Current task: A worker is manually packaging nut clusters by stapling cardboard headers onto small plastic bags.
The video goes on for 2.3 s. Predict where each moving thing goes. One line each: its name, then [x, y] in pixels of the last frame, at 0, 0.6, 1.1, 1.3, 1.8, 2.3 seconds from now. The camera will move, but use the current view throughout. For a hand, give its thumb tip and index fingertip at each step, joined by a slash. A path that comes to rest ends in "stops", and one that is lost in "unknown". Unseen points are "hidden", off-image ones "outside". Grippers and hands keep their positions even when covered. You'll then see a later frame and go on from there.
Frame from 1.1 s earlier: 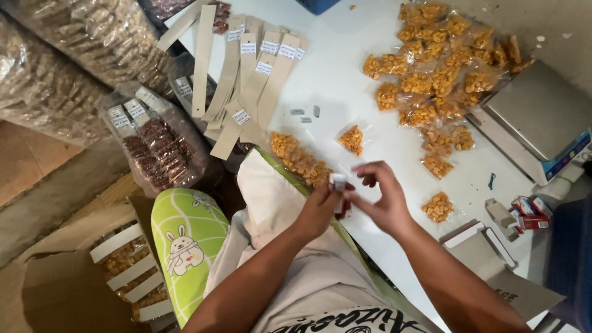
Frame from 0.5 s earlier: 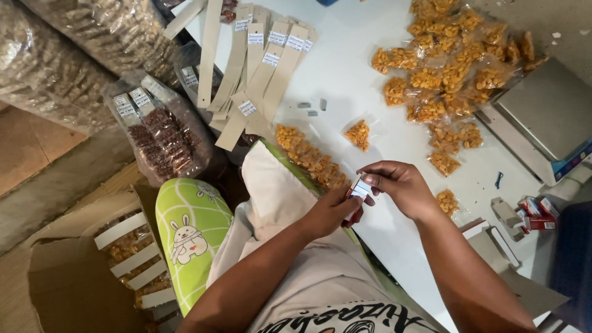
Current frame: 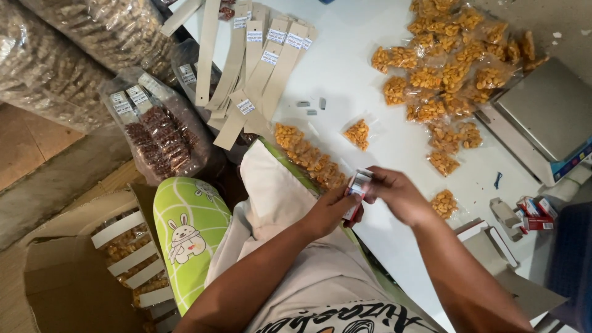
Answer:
small staple box: [360, 183] [342, 134] [316, 98] [314, 95] [322, 109] [327, 93]
red stapler: [352, 214] [332, 195] [317, 194] stops
left hand: [362, 194]/[361, 213] [332, 175]/[337, 175] [319, 177]/[327, 177] [318, 178]/[327, 176] [320, 180]/[327, 178] [316, 174]/[325, 174]
right hand: [361, 184]/[355, 181] [340, 131]/[342, 130] [320, 99]/[318, 93] [320, 95]/[317, 89] [320, 105]/[324, 100] [325, 96]/[330, 89]

